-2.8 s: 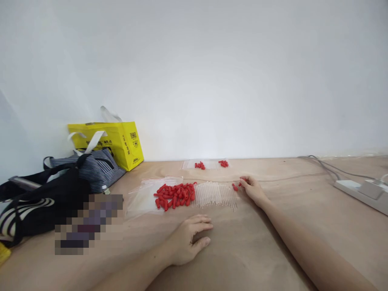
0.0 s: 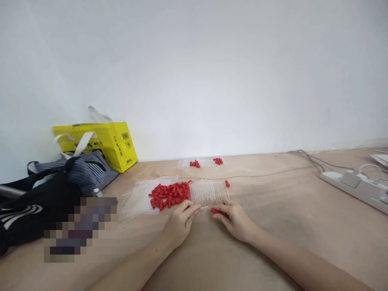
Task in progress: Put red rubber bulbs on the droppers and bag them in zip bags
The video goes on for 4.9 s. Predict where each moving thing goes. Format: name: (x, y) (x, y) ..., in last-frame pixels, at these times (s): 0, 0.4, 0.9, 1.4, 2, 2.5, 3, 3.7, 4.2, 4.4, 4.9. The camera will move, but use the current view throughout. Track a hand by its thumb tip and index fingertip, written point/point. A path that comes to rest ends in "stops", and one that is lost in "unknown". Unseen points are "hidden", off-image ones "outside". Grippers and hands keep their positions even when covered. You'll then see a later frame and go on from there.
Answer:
red rubber bulb: (216, 211) (214, 210) (217, 213) (217, 214) (218, 215) (218, 213) (219, 214) (227, 182) (230, 177) (229, 178) (227, 180)
clear glass dropper tube: (202, 208) (203, 209) (205, 214) (206, 215) (207, 216) (207, 214) (208, 215) (220, 201) (234, 189) stops
left hand: (196, 211)/(203, 207) (197, 213)/(204, 211) (197, 215)/(207, 212) (195, 218)/(206, 215) (198, 218)/(206, 218) (202, 218)/(206, 212) (203, 216)/(204, 219) (204, 214)/(207, 215) (205, 218)/(207, 225) stops
right hand: (216, 214)/(210, 215) (212, 214)/(207, 212) (212, 215)/(211, 219) (212, 217)/(210, 220) (212, 218)/(212, 221) (213, 215)/(211, 214) (213, 216)/(213, 220) (222, 186)/(218, 185) (229, 182)/(233, 182) stops

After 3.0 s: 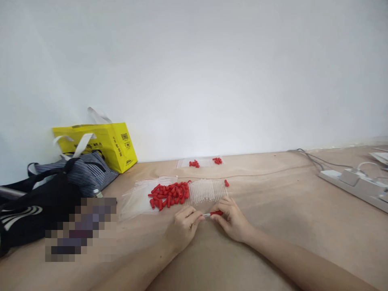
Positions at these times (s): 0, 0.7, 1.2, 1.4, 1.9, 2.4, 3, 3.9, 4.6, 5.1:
red rubber bulb: (216, 213) (224, 182) (228, 177) (227, 178) (226, 180) stops
red rubber bulb: (227, 184) (227, 184) (227, 184) (227, 184) (227, 184) (232, 181) (193, 201) (195, 205) (195, 206) (195, 209)
clear glass dropper tube: (206, 215) (217, 201) (233, 188) stops
clear glass dropper tube: hidden hidden hidden hidden hidden hidden hidden (225, 186) (210, 202) (209, 208)
left hand: (202, 216)/(203, 219) (203, 214)/(206, 215) (204, 218)/(206, 225) (204, 218)/(206, 226) (204, 218)/(205, 226) (203, 217)/(206, 223) (199, 203)/(201, 203) (198, 208)/(199, 206) (198, 207)/(201, 205) (200, 209)/(202, 210)
right hand: (212, 216)/(211, 220) (220, 186)/(217, 184) (228, 182)/(232, 182) (229, 182)/(233, 181) (229, 180)/(231, 182) (227, 181)/(227, 185) (213, 196)/(215, 200) (226, 187)/(226, 192) (218, 208)/(216, 211) (214, 211)/(212, 215)

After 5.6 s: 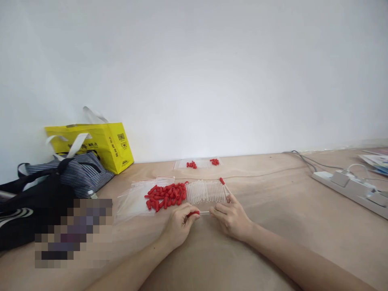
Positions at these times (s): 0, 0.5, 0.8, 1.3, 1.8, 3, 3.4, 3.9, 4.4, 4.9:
red rubber bulb: (194, 213) (195, 218) (199, 220) (200, 217) (229, 183) (235, 182) stops
clear glass dropper tube: (206, 213) (205, 217) (207, 219) (210, 215) (236, 191) stops
clear glass dropper tube: hidden hidden hidden hidden hidden hidden hidden (217, 204) (212, 210) (207, 210)
left hand: (198, 213)/(200, 217) (201, 218)/(201, 223) (203, 219)/(202, 225) (198, 218)/(203, 213) (196, 217)/(202, 211) (179, 189)/(178, 187) (185, 180)/(179, 186) (193, 219)/(193, 220) (198, 218)/(201, 216) (196, 215)/(201, 211)
right hand: (215, 213)/(211, 215) (214, 217)/(213, 222) (213, 217)/(212, 224) (216, 212)/(213, 214) (236, 187)/(235, 191) (226, 195)/(229, 199) (227, 195)/(230, 201) (225, 206)/(223, 209) (222, 211)/(216, 212) (217, 212)/(209, 209)

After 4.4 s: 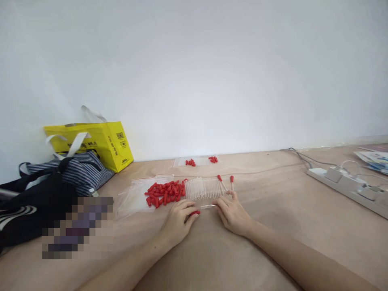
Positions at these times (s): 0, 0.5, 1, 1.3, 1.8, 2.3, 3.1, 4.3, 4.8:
red rubber bulb: (196, 213) (195, 208) (195, 209) (195, 210) (196, 209) (193, 208) (198, 215) (198, 210) (224, 178)
clear glass dropper tube: (209, 206) (205, 206) (204, 209) (203, 210) (205, 208) (203, 210) (206, 215) (210, 208) hidden
left hand: (196, 213)/(199, 212) (194, 211)/(199, 207) (194, 211)/(197, 211) (195, 211)/(198, 213) (195, 211)/(198, 212) (195, 210)/(197, 210) (198, 216)/(200, 221) (197, 216)/(198, 203) (195, 216)/(197, 210)
right hand: (219, 207)/(213, 208) (214, 208)/(206, 205) (212, 211)/(205, 209) (213, 213)/(205, 212) (215, 209)/(208, 209) (209, 214)/(204, 211) (214, 215)/(211, 219) (215, 205)/(213, 208) (229, 182)/(229, 183)

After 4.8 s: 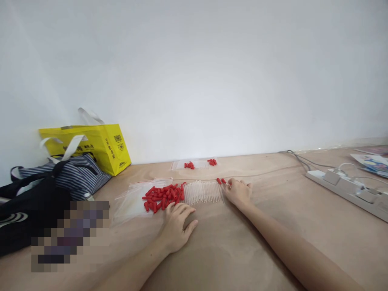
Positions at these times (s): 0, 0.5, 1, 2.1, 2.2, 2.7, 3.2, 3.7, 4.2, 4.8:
left hand: (195, 221)/(196, 214) (195, 222)/(196, 219) (178, 197)/(175, 194) (193, 221)/(195, 220) (192, 220)/(195, 217) (195, 218)/(200, 215) (195, 214)/(198, 215) (196, 216)/(200, 218) (199, 220)/(200, 224) (198, 219)/(201, 220)
right hand: (228, 185)/(229, 186) (222, 190)/(224, 193) (222, 192)/(224, 198) (215, 215)/(214, 215) (214, 215)/(214, 218) (215, 211)/(214, 215) (208, 218)/(203, 218) (210, 219)/(203, 218) (209, 223)/(201, 223) (213, 216)/(210, 219)

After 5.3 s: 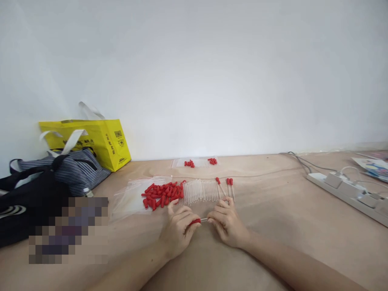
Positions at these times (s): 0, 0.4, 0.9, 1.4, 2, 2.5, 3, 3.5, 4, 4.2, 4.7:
red rubber bulb: (196, 221) (196, 219) (235, 182) stops
clear glass dropper tube: (206, 220) (206, 218) (240, 190) hidden hidden hidden (237, 192) stops
clear glass dropper tube: hidden hidden hidden hidden hidden hidden (213, 214) (210, 216) (205, 210) (204, 211) (204, 216)
left hand: (198, 222)/(200, 225) (198, 219)/(201, 221) (187, 209)/(189, 204) (187, 211)/(190, 208) (179, 199)/(177, 196) (183, 185)/(180, 187) (187, 216)/(188, 218) (194, 215)/(196, 218) (193, 213)/(198, 211) (194, 212)/(198, 212) (196, 217)/(199, 219)
right hand: (211, 219)/(208, 223) (208, 220)/(207, 223) (238, 186)/(238, 188) (230, 188)/(230, 189) (220, 190)/(222, 193) (220, 194)/(222, 199) (218, 216)/(220, 218) (213, 216)/(214, 218) (211, 211)/(205, 210) (210, 212)/(204, 214) (215, 218)/(206, 222)

